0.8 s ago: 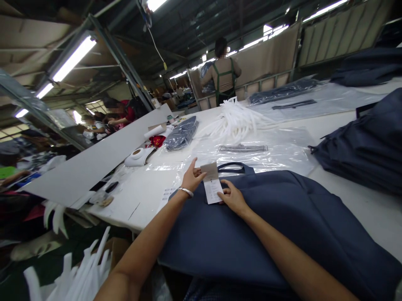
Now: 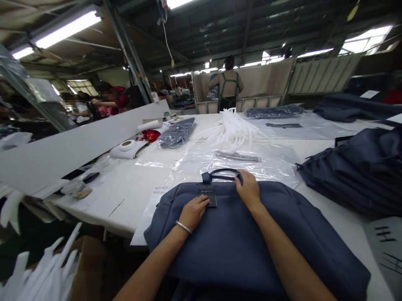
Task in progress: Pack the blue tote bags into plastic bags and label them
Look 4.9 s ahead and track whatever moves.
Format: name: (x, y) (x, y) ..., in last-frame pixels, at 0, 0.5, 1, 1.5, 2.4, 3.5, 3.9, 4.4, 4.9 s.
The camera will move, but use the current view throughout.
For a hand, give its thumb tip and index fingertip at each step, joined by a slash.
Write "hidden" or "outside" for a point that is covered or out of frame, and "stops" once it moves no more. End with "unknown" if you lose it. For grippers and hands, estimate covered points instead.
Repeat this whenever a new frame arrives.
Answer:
blue tote bag: (242, 234) (243, 233) (247, 229) (242, 229) (253, 217) (247, 224) (241, 226) (239, 230) (241, 233)
left hand: (204, 206)/(211, 201) (205, 207)/(212, 202) (204, 208)/(211, 202) (235, 238)/(235, 222) (243, 232)/(242, 215) (228, 253)/(241, 258) (222, 243)/(223, 223) (220, 246)/(224, 226) (218, 241)/(227, 226)
right hand: (236, 177)/(237, 171) (221, 176)/(223, 174) (227, 233)/(224, 222) (241, 267)/(235, 257) (255, 256)/(252, 236) (230, 263)/(209, 229) (226, 275)/(214, 252) (245, 163)/(254, 154) (230, 218)/(233, 220)

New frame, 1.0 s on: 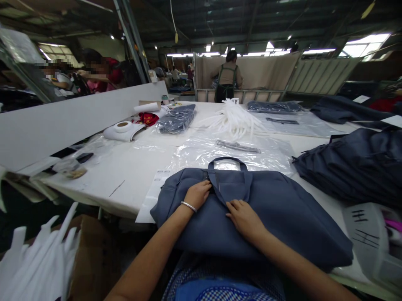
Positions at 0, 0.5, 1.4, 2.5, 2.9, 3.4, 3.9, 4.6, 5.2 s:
blue tote bag: (242, 213) (240, 214) (253, 205) (244, 209) (239, 209) (236, 213) (238, 215) (238, 215) (243, 210)
left hand: (207, 192)/(214, 187) (237, 218)/(237, 205) (251, 211)/(248, 197) (233, 229)/(242, 234) (227, 221)/(228, 205) (222, 225)/(227, 208) (221, 220)/(230, 208) (230, 168)/(231, 164) (235, 151)/(233, 155)
right hand: (230, 214)/(226, 205) (245, 240)/(238, 233) (261, 230)/(255, 216) (233, 238)/(215, 209) (231, 247)/(219, 229) (250, 152)/(258, 145) (233, 201)/(235, 203) (218, 195)/(222, 204) (218, 194)/(223, 203)

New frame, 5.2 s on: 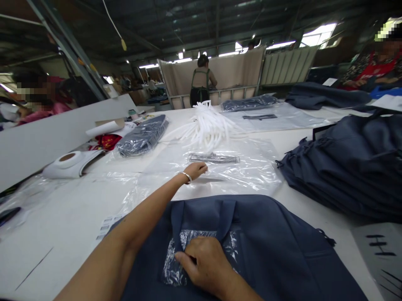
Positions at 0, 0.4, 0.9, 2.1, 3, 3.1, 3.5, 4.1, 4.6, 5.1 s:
blue tote bag: (226, 255) (212, 254) (212, 254) (212, 254) (212, 254) (212, 254) (212, 254) (212, 254) (211, 261) (207, 259)
clear plastic bag: (212, 176) (209, 175) (205, 174) (197, 172) (205, 174) (205, 173) (204, 172) (205, 176) (204, 175) (201, 173)
left hand: (207, 169)/(207, 173) (205, 179)/(206, 177) (205, 174)/(206, 175) (198, 165)/(201, 164) (159, 174)/(159, 175) (156, 174)/(160, 179) (167, 182)/(163, 169) (154, 192)/(157, 186) (155, 195)/(157, 205) (153, 197)/(155, 210)
right hand: (177, 256)/(188, 267) (192, 214)/(186, 214) (206, 186)/(209, 174) (235, 187)/(235, 190) (282, 177)/(281, 174) (280, 176)/(278, 179) (251, 184)/(251, 165) (265, 189)/(264, 184) (264, 197)/(271, 205) (263, 196)/(268, 204)

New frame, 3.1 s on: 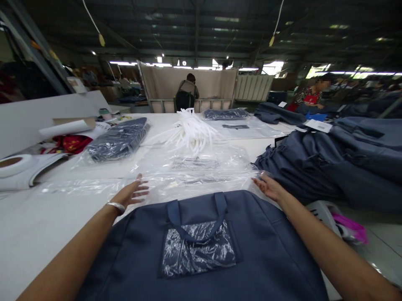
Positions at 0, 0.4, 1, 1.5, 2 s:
left hand: (145, 178)/(148, 183) (159, 185)/(153, 172) (142, 197)/(144, 191) (145, 200)/(145, 210) (145, 201)/(145, 215)
right hand: (256, 175)/(254, 178) (236, 182)/(235, 167) (246, 186)/(245, 183) (246, 192)/(251, 199) (245, 192)/(248, 198)

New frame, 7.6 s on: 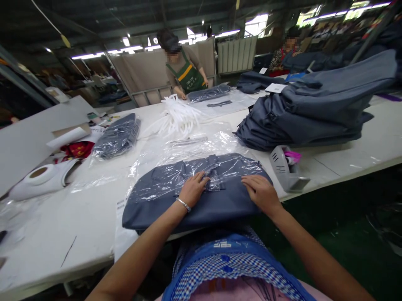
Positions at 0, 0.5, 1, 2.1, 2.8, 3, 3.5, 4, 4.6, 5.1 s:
blue tote bag: (198, 192) (198, 194) (198, 194) (196, 192) (184, 157) (184, 156) (180, 155) (174, 163) (176, 164) (178, 159)
clear plastic bag: (192, 167) (191, 167) (192, 170) (190, 168) (182, 153) (181, 153) (177, 152) (174, 158) stops
left hand: (202, 186)/(209, 178) (209, 191)/(212, 175) (212, 193)/(216, 187) (220, 224)/(223, 188) (192, 152)/(192, 146) (190, 149)/(188, 145) (186, 150)/(185, 146) (184, 157)/(184, 145) (186, 156)/(188, 142) (185, 151)/(189, 139)
right hand: (246, 185)/(239, 183) (236, 177)/(228, 174) (239, 215)/(236, 227) (226, 204)/(220, 201) (225, 170)/(224, 169) (229, 160)/(231, 157) (224, 150)/(223, 151) (230, 156)/(230, 157) (213, 166)/(211, 160) (215, 181)/(212, 182)

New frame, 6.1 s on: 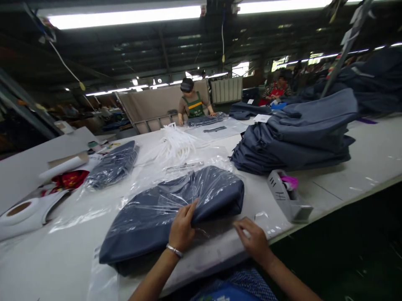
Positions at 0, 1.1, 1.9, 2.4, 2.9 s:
blue tote bag: (176, 213) (181, 206) (189, 208) hidden hidden
clear plastic bag: (179, 207) (187, 210) (191, 203) (185, 210) hidden
left hand: (186, 227)/(198, 200) (203, 231)/(206, 208) (115, 236)/(116, 229) (77, 283)/(85, 271) (134, 268)/(132, 245)
right hand: (238, 226)/(234, 224) (212, 252)/(206, 252) (155, 242)/(161, 240) unknown

